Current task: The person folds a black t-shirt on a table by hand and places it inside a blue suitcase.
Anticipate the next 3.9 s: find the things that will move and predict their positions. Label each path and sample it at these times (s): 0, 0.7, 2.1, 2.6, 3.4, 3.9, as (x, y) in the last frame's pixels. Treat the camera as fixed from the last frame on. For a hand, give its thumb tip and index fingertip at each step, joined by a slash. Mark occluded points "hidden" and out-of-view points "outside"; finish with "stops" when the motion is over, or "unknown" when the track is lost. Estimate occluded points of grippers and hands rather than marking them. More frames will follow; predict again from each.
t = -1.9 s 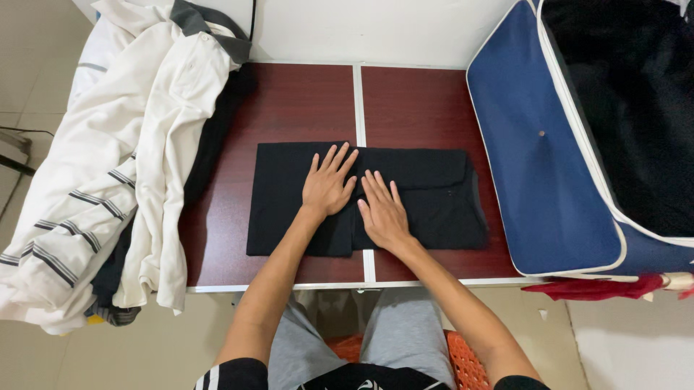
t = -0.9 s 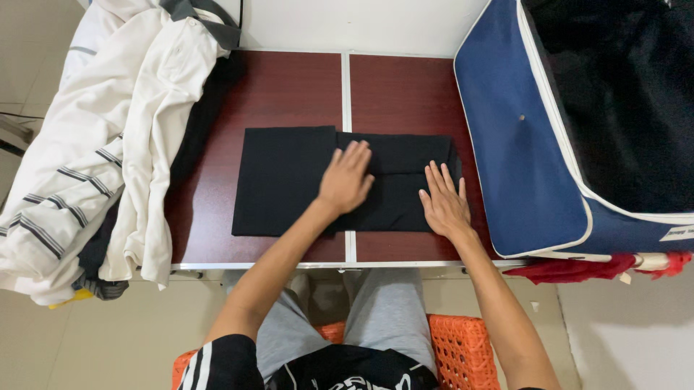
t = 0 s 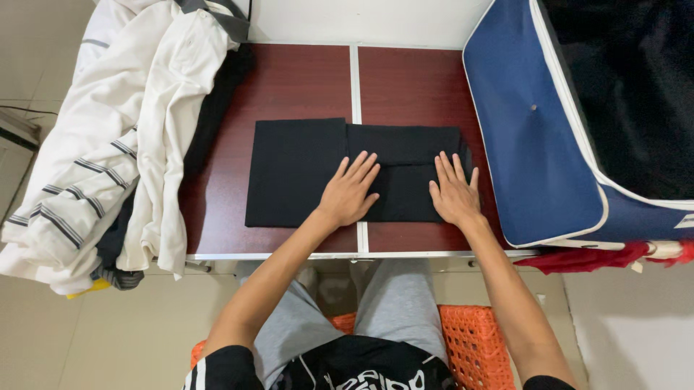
left hand: (376, 196)/(375, 165) (375, 191)/(368, 159) (280, 150)/(271, 127) (280, 150)/(270, 125) (280, 151)/(271, 128) (356, 193)/(347, 161)
right hand: (433, 183)/(440, 157) (403, 184)/(416, 156) (283, 155)/(287, 128) (326, 140)/(339, 116) (347, 176)/(351, 148) (354, 175)/(353, 150)

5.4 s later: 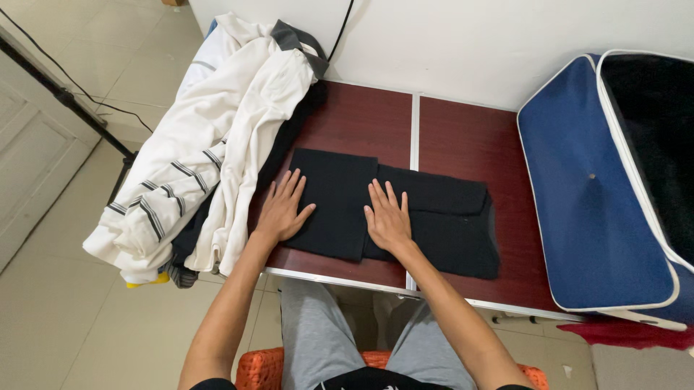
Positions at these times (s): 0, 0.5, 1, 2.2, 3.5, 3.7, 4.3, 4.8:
black t-shirt: (386, 213) (382, 213) (386, 216) (421, 218) (450, 221) stops
left hand: (313, 206)/(301, 177) (295, 191)/(278, 182) (303, 181)/(292, 171) (373, 264)/(341, 211) (423, 271)/(436, 236) (421, 273)/(428, 243) (419, 264)/(426, 254) (407, 253)/(417, 246)
right hand: (367, 209)/(372, 185) (365, 207)/(371, 184) (364, 207)/(371, 185) (395, 201)/(396, 183) (485, 225)/(501, 202) (489, 237)/(510, 209) (459, 275)/(463, 250) (458, 267)/(462, 247)

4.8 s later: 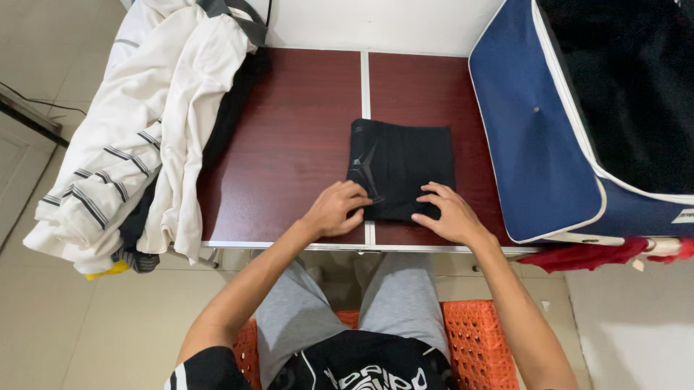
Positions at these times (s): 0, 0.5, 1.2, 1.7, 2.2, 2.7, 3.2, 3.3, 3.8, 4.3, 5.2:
black t-shirt: (400, 172) (406, 175) (403, 172) (388, 157) (377, 162) stops
left hand: (360, 212)/(369, 204) (366, 161)/(365, 134) (359, 157)/(363, 135) (343, 174)/(331, 167) (331, 178)/(323, 172) (336, 173)/(327, 170) (330, 175)/(325, 171) (330, 177)/(322, 170) (350, 183)/(342, 156) (350, 186)/(341, 158) (354, 191)/(343, 162)
right hand: (415, 220)/(419, 200) (359, 202)/(367, 167) (361, 205)/(366, 180) (398, 206)/(393, 208) (422, 190)/(426, 184) (424, 179)/(431, 170) (430, 180)/(429, 175) (429, 180)/(427, 175) (369, 182)/(370, 166) (367, 196)/(378, 165) (411, 200)/(424, 179)

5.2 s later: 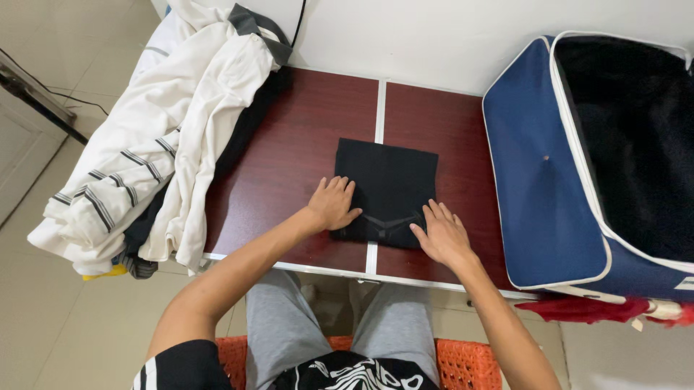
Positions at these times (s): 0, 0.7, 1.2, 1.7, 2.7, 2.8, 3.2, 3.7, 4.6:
left hand: (358, 211)/(349, 181) (369, 178)/(358, 148) (372, 177)/(357, 147) (370, 177)/(357, 146) (392, 205)/(386, 178) (397, 216)/(389, 184) (367, 216)/(359, 182) (357, 212)/(348, 178) (359, 208)/(347, 177)
right hand: (414, 226)/(428, 206) (368, 169)/(373, 146) (416, 168)/(425, 147) (377, 177)/(384, 154) (385, 206)/(394, 181) (387, 205)/(395, 181) (404, 215)/(414, 190) (403, 209)/(414, 194) (404, 171)/(423, 151)

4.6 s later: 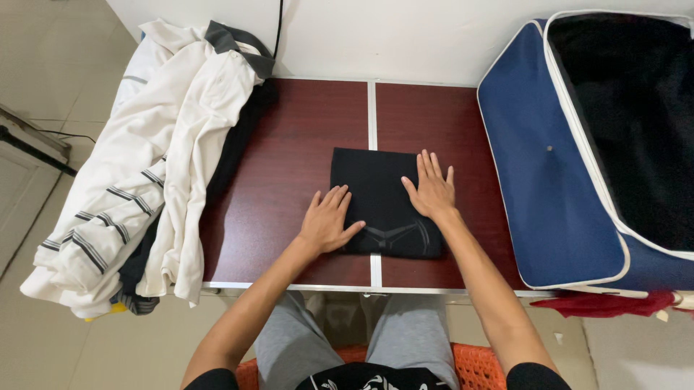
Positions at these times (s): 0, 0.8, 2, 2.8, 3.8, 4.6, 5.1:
black t-shirt: (386, 203) (386, 203) (386, 203) (386, 203) (366, 209) stops
left hand: (361, 223)/(346, 192) (363, 173)/(346, 145) (364, 175)/(347, 147) (372, 237)/(363, 202) (360, 220)/(350, 198) (406, 204)/(416, 197) (419, 196)/(411, 191)
right hand: (404, 178)/(421, 154) (386, 173)/(401, 149) (415, 210)/(428, 185) (419, 216)/(431, 189) (410, 218)/(424, 202) (409, 224)/(425, 222) (402, 220)/(415, 210)

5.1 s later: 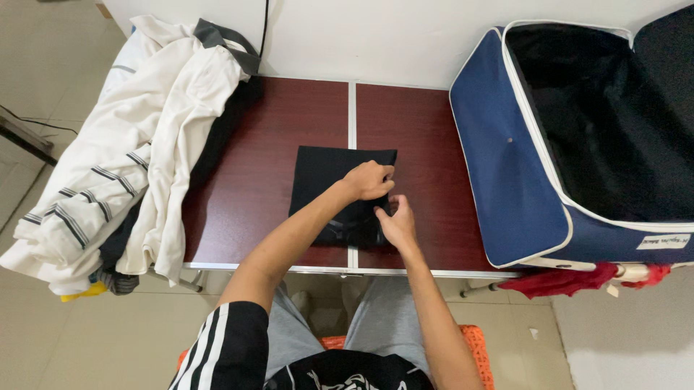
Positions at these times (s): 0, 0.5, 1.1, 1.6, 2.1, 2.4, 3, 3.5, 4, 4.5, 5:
black t-shirt: (343, 196) (326, 195) (347, 196) (353, 183) (358, 206) (356, 208) (357, 203) (353, 202) (351, 203) (350, 205) (350, 192)
left hand: (391, 185)/(385, 181) (335, 182)/(331, 170) (348, 187)/(351, 160) (345, 166)/(346, 137) (311, 196)/(316, 166) (307, 180)/(300, 168) (309, 158)/(301, 152) (309, 213)/(295, 214) (307, 222)/(297, 212) (307, 208)/(299, 192) (316, 174)/(311, 153)
right hand: (375, 207)/(389, 199) (361, 205)/(356, 204) (373, 204)/(366, 193) (388, 184)/(364, 182) (399, 184)/(402, 168) (393, 176)/(403, 167) (399, 161)/(404, 157) (397, 209)/(407, 207) (395, 221)/(404, 217) (391, 205)/(401, 190) (376, 175)/(379, 161)

